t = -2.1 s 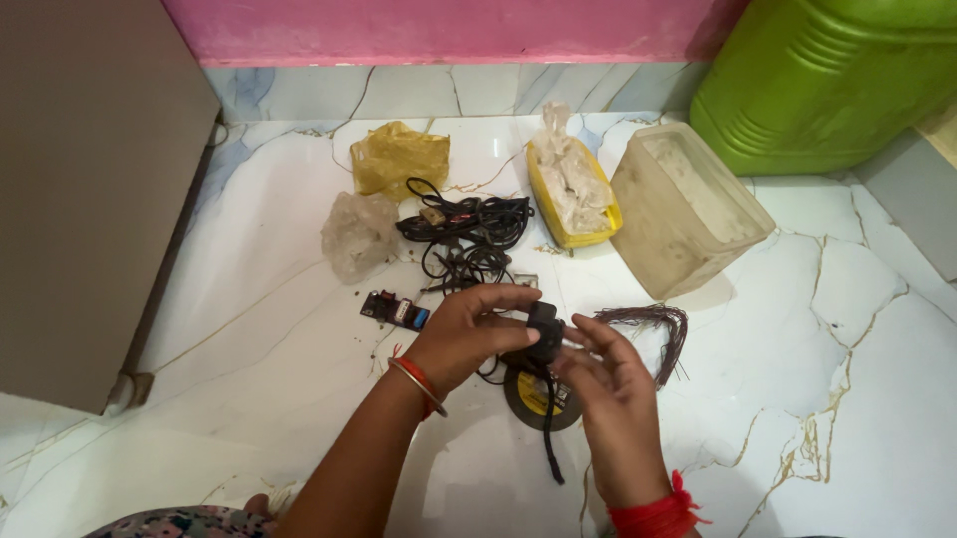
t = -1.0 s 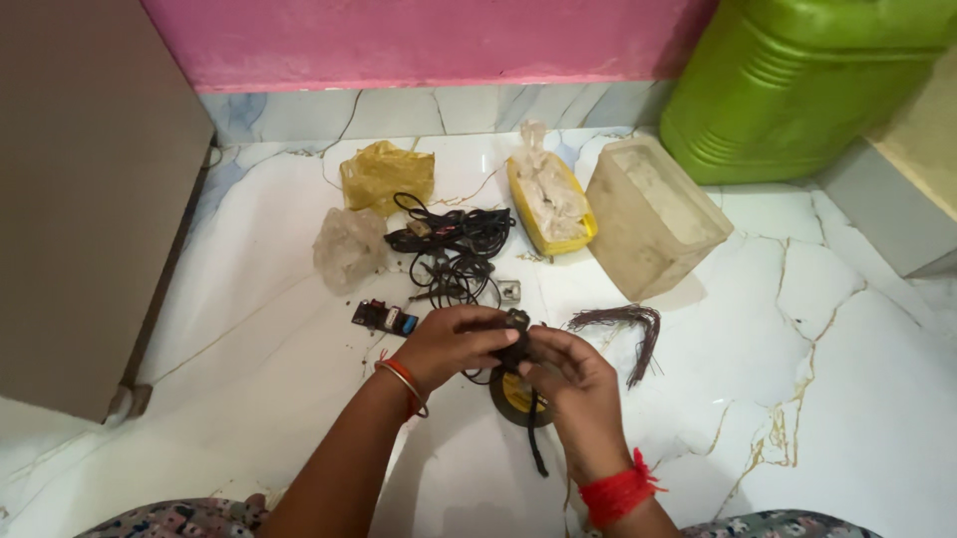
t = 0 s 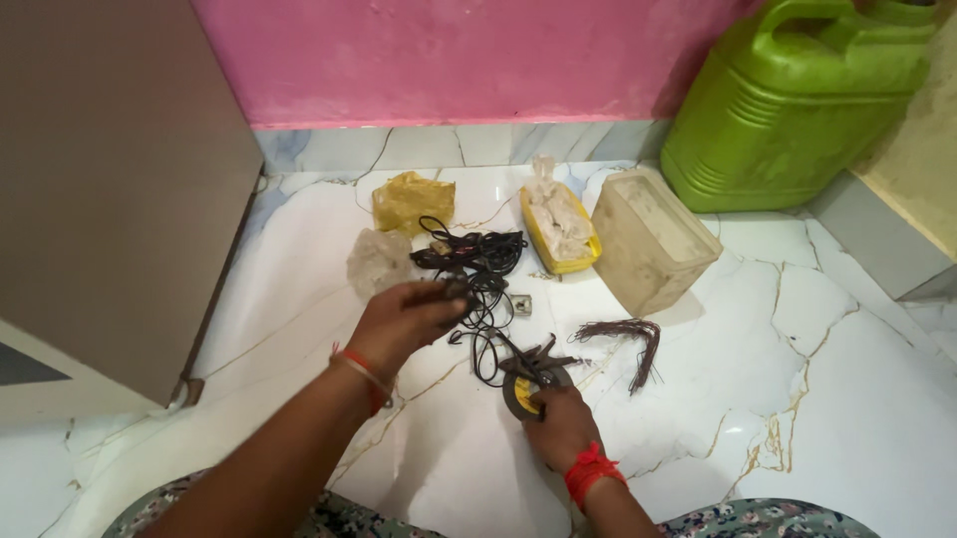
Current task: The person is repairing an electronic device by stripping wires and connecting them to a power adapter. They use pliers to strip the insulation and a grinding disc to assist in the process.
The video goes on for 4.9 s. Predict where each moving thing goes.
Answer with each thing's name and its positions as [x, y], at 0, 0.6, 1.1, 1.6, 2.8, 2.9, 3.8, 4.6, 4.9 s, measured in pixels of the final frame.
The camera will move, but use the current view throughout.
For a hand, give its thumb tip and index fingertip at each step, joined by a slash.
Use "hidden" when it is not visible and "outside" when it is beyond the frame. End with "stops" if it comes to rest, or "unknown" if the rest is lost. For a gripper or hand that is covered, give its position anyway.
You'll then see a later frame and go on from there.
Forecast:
black power adapter: [455, 293] [442, 315] [437, 317] [466, 317] [476, 324] [476, 324] [474, 326] [484, 326] [484, 329]
short black cable piece: [540, 407] [529, 415] [555, 341] [612, 300] [577, 307] [577, 307] [573, 351] [558, 344] [556, 345]
left hand: [455, 308]/[452, 291] [454, 325]/[449, 311] [447, 331]/[435, 313] [479, 335]/[461, 308] [494, 346]/[476, 314] [496, 345]/[477, 311] [496, 349]/[474, 311] [499, 355]/[489, 311] [499, 357]/[488, 315]
right hand: [530, 420]/[534, 399] [534, 410]/[533, 386] [560, 349]/[582, 320] [620, 310]/[618, 299] [594, 321]/[591, 309] [606, 318]/[599, 311] [583, 343]/[567, 334] [547, 343]/[535, 349] [542, 346]/[533, 347]

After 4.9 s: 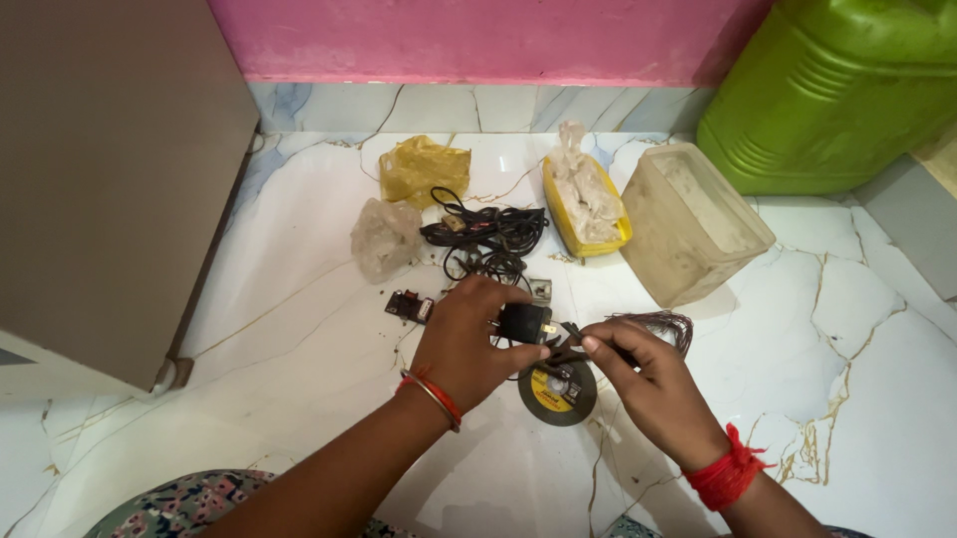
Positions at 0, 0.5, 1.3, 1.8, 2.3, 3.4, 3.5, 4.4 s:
black power adapter: [523, 323] [529, 319] [528, 319] [470, 322] [469, 361] [478, 341] stops
short black cable piece: [622, 354] [635, 338] [671, 337] [618, 312] [610, 321] [602, 315] [593, 327] [589, 325]
small circuit board: [411, 308] [411, 308] [411, 308] [411, 308] [411, 308] [420, 306] [420, 306] [427, 334]
left hand: [540, 357]/[529, 307] [528, 350]/[534, 300] [546, 354]/[537, 299] [490, 341]/[469, 320] [461, 382]/[462, 362] [419, 333]/[415, 306] [413, 323]/[409, 304] [419, 332]/[426, 312]
right hand: [589, 346]/[576, 344] [586, 356]/[580, 339] [591, 347]/[585, 332] [606, 324]/[617, 311] [606, 327]/[605, 310] [609, 347]/[599, 336] [603, 369]/[599, 356] [584, 406]/[562, 371]

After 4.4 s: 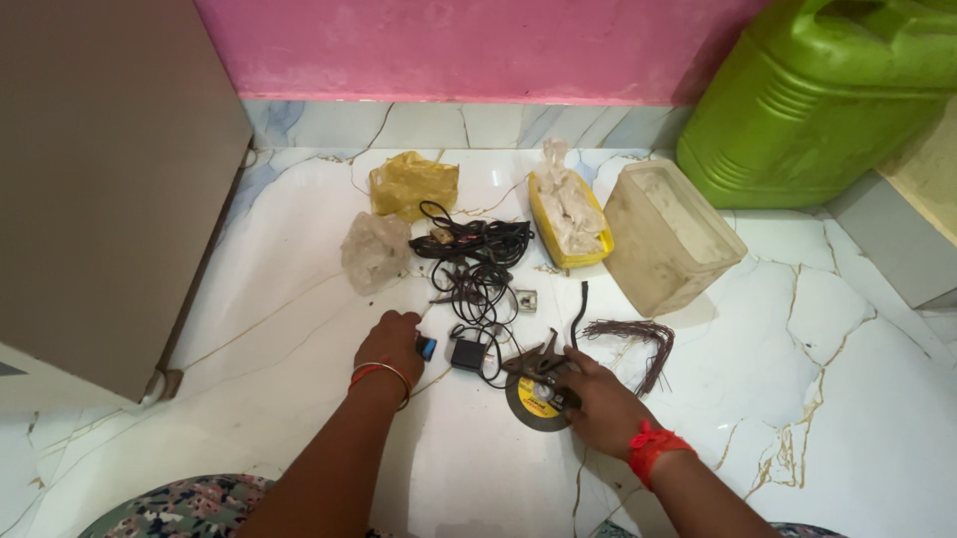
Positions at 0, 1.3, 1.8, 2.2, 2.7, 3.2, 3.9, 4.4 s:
black power adapter: [467, 354] [467, 354] [469, 325] [471, 302] hidden hidden [462, 334] [462, 334]
short black cable piece: [574, 336] [573, 327] [544, 320] [512, 376] [489, 359] [469, 358] [484, 379] [483, 384]
black and yellow grinding disc: [543, 393] [543, 393] [543, 393] [543, 393] [543, 393] [541, 384] [572, 373] [540, 360]
dark metal pliers: [537, 362] [537, 356] [530, 337] stops
left hand: [410, 345]/[417, 325] [512, 409]/[514, 397] [488, 367]/[492, 344] [491, 310]/[474, 286] [496, 336]/[498, 325] [472, 340]/[482, 342] [479, 373]/[480, 374] [474, 376]/[478, 378]
right hand: [570, 415]/[549, 382] [587, 366]/[575, 351] [582, 374]/[578, 363] [556, 410]/[548, 405] [543, 395]/[536, 376] [530, 406]/[549, 345] [570, 359]/[583, 338] [540, 364]/[551, 339]

